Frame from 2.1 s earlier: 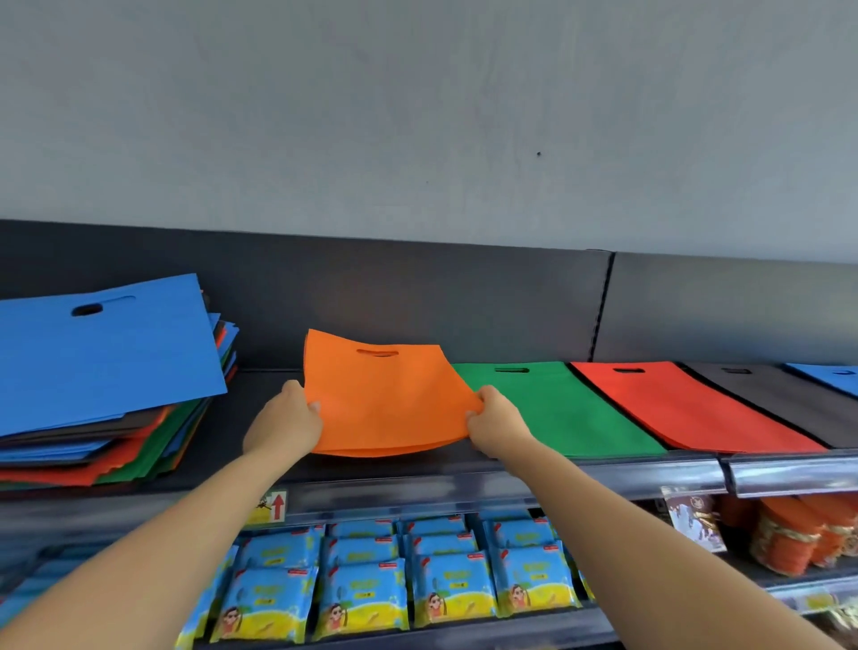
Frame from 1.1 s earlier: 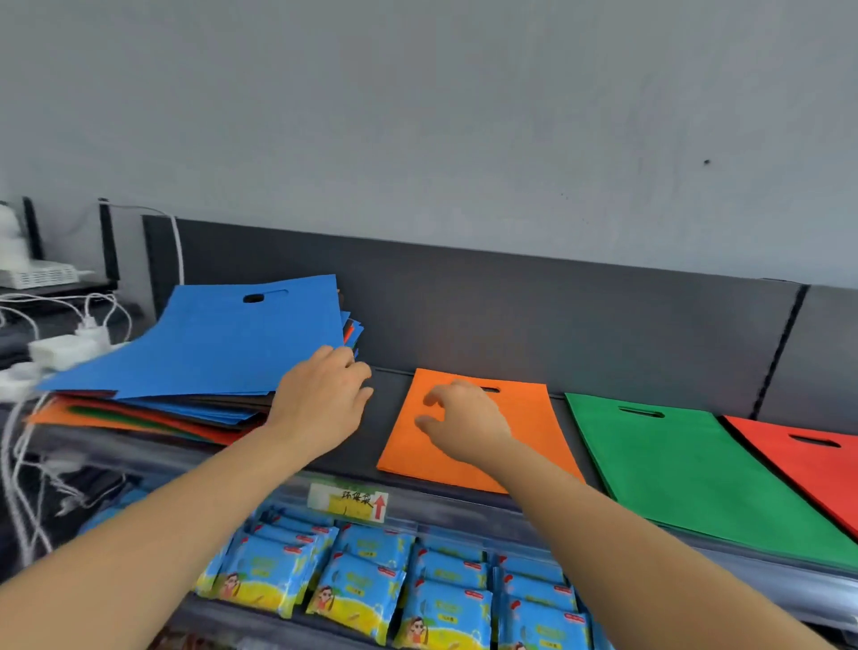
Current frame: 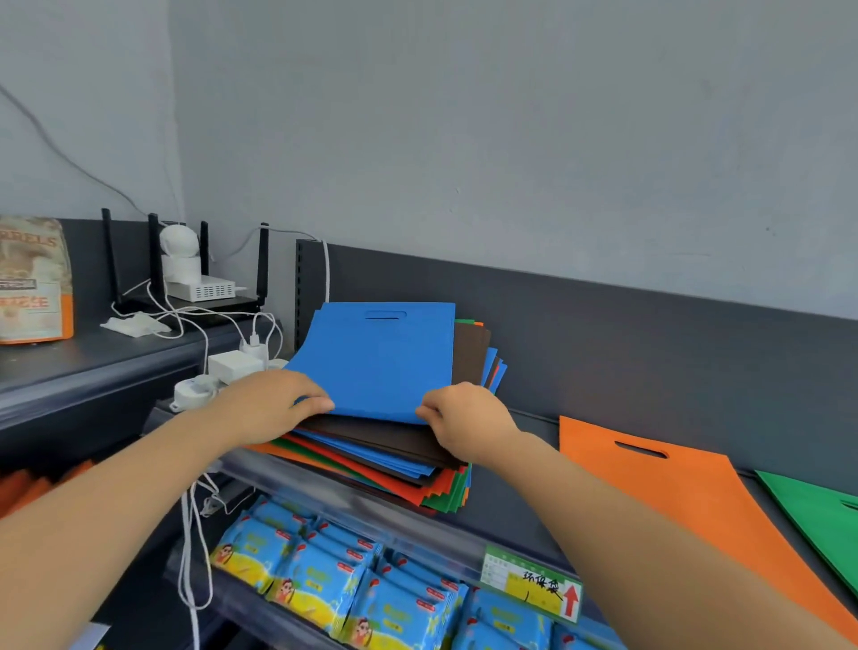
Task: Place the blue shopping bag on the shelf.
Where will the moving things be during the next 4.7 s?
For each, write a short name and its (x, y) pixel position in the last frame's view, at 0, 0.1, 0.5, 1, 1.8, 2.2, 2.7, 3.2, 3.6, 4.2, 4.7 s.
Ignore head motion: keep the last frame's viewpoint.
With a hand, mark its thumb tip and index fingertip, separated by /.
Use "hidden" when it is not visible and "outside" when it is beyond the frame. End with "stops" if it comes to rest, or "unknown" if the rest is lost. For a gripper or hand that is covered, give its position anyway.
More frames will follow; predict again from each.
blue shopping bag: (378, 362) (383, 356) (395, 354) (399, 362) (608, 419) outside outside outside hidden hidden hidden
left hand: (335, 402)/(330, 409) (331, 397)/(330, 400) (341, 384)/(315, 389) (351, 357)/(329, 366) (505, 375)/(504, 374) (774, 467)/(769, 464) outside outside outside outside outside
right hand: (419, 403)/(443, 420) (426, 387)/(448, 404) (478, 387)/(483, 390) (489, 425)/(486, 426) (738, 463)/(724, 441) outside unknown

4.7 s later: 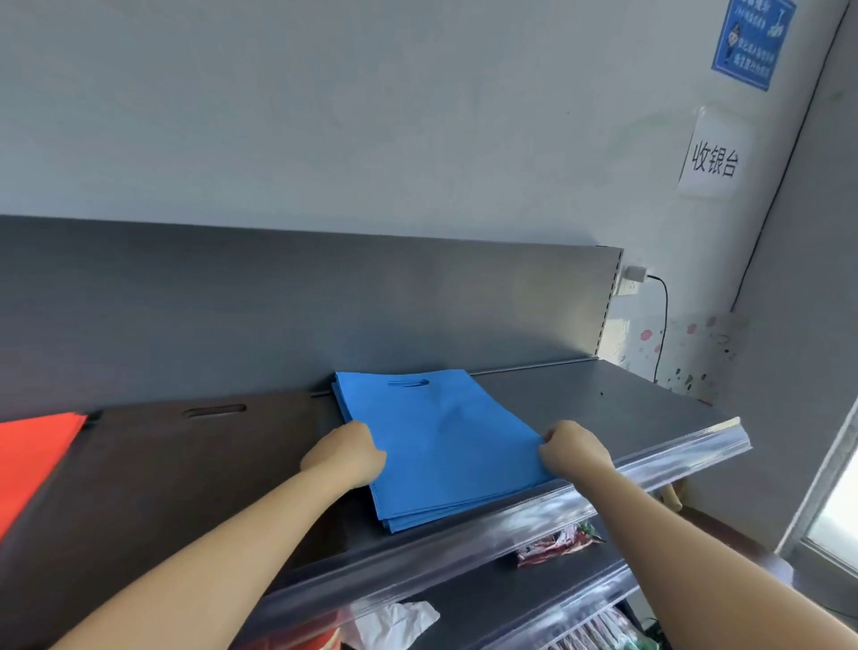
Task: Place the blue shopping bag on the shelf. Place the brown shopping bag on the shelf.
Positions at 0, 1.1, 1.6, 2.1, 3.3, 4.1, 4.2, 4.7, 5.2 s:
left hand: (367, 450)/(361, 454) outside unknown
right hand: (558, 453)/(547, 458) (44, 524)/(60, 471) unknown

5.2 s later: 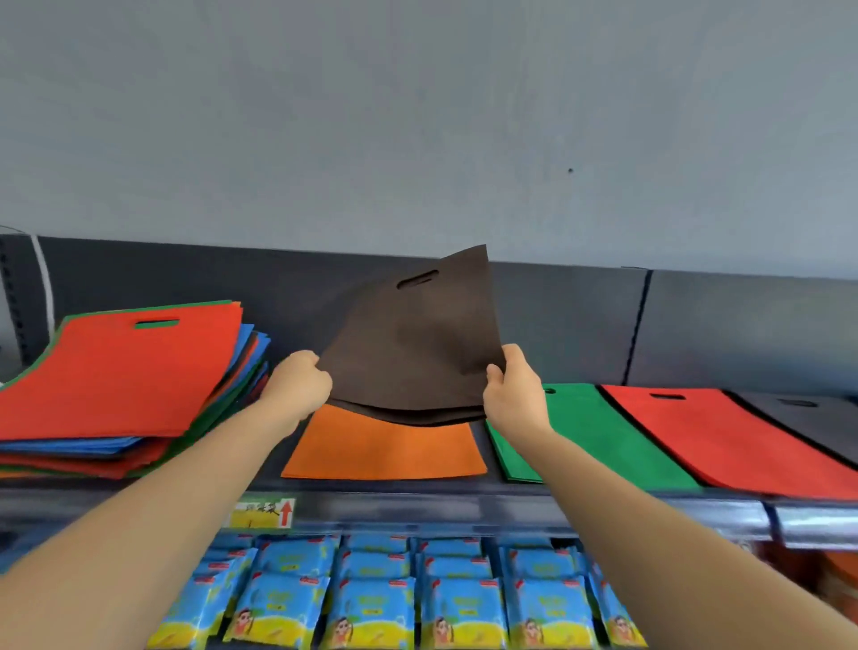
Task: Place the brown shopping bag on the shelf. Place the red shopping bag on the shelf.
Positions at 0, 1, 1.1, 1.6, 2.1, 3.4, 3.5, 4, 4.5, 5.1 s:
brown shopping bag: (416, 346) (796, 393) (813, 395) outside outside hidden hidden hidden hidden hidden
red shopping bag: (127, 375) (127, 375) (127, 375) (127, 375) (127, 375) (127, 375) (127, 375) (127, 375) (132, 369) (159, 359)
left hand: (317, 374)/(329, 373) (722, 386)/(722, 374) (742, 391)/(749, 382) (831, 445)/(821, 432) outside (550, 542)/(504, 518) (486, 561)/(438, 532) (186, 582)/(142, 590) (70, 463)/(34, 444) (26, 390)/(28, 401)
right hand: (494, 364)/(496, 349) outside outside outside outside (598, 498)/(563, 457) (546, 507)/(516, 466) (307, 520)/(301, 470) (170, 446)/(175, 412) (218, 350)/(236, 377)

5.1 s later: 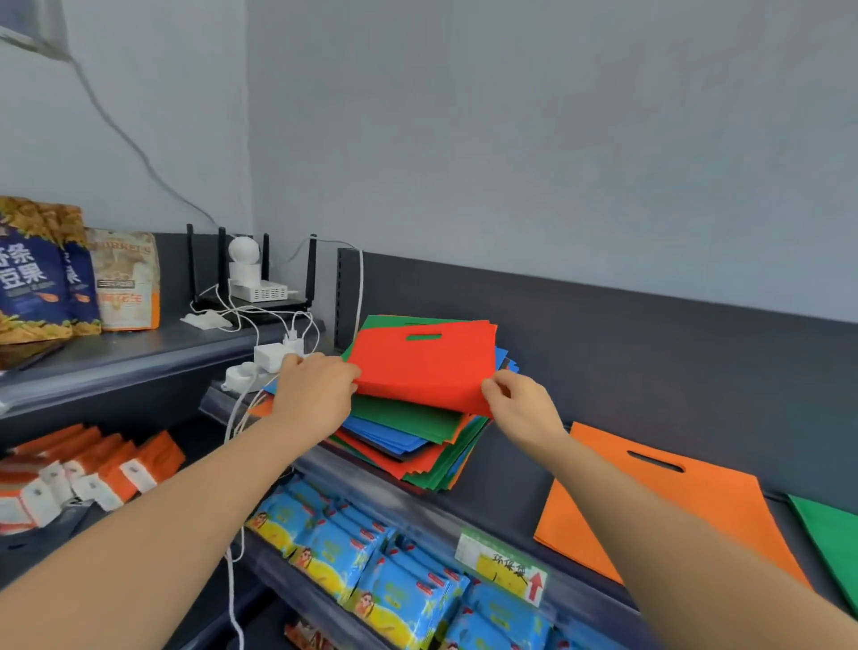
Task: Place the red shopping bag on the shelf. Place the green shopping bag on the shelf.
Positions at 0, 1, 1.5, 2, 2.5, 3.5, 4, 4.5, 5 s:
red shopping bag: (424, 365) (523, 387) (829, 481) outside outside outside stops
green shopping bag: (409, 415) (409, 415) (409, 415) (409, 415) (409, 415) (409, 415) (409, 415) (409, 415) (411, 373)
left hand: (350, 376)/(349, 384) (414, 415)/(423, 421) (690, 497)/(703, 499) outside outside outside outside (435, 525)/(405, 487) (368, 424)/(347, 414)
right hand: (488, 376)/(499, 406) (626, 463)/(599, 443) outside unknown

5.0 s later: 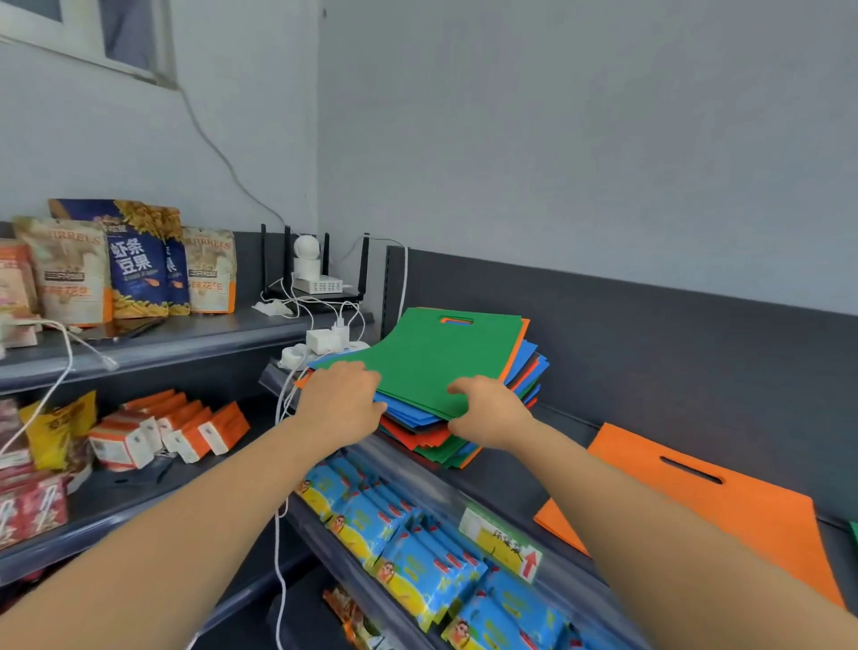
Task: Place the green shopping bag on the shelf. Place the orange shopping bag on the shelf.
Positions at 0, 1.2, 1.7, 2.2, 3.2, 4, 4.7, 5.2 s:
green shopping bag: (432, 357) (471, 369) (595, 371) (849, 474) outside outside stops
orange shopping bag: (516, 348) (516, 348) (516, 348) (516, 348) (516, 348) (516, 348) (442, 347) (451, 355)
left hand: (386, 397)/(370, 389) (374, 364)/(378, 371) (485, 357)/(492, 341) (763, 482)/(753, 450) outside (449, 409)/(437, 401) (388, 362)/(372, 356) (376, 359)/(379, 361)
right hand: (455, 422)/(450, 386) (524, 409)/(509, 410) (687, 452)/(673, 416) outside outside (534, 452)/(543, 440) (469, 365)/(474, 385) (516, 407)/(509, 403)

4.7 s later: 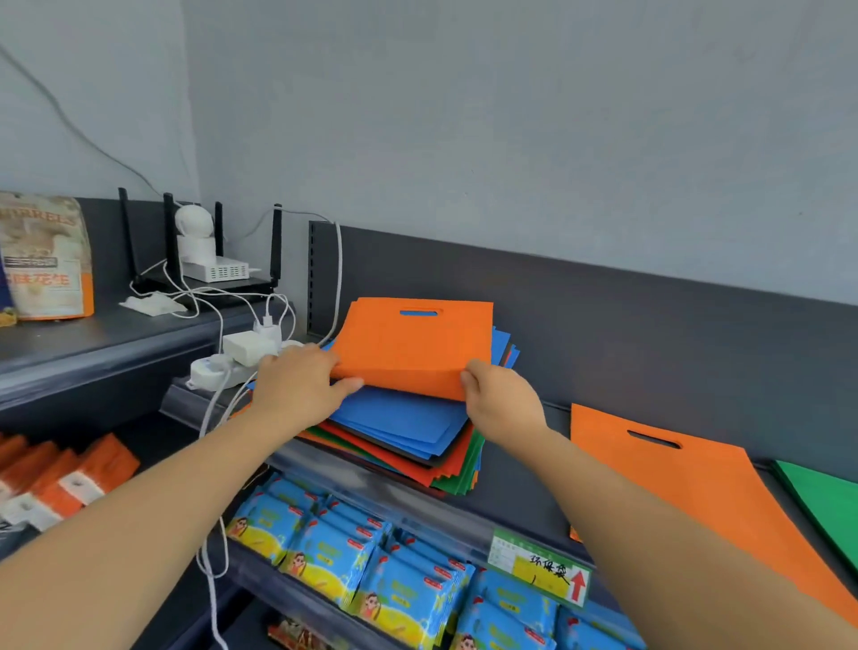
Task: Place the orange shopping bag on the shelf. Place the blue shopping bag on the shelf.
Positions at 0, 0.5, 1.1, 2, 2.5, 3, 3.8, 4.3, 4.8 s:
orange shopping bag: (413, 346) (428, 355) (596, 390) (687, 506) (711, 527) stops
blue shopping bag: (399, 415) (399, 415) (399, 415) (399, 415) (399, 415) (384, 365) (401, 379) (564, 413) outside
left hand: (366, 375)/(336, 368) (345, 371)/(349, 373) (522, 388)/(537, 384) (608, 487)/(579, 463) (403, 403)/(394, 380) (362, 414)/(363, 389) (338, 374)/(341, 377) (480, 388)/(497, 371) outside/(843, 453)
right hand: (467, 371)/(477, 394) (516, 409)/(512, 407) (735, 444)/(720, 438) (780, 536)/(775, 514) (445, 446)/(456, 418) (424, 409)/(428, 412) (519, 434)/(507, 428) (694, 470)/(681, 443) outside

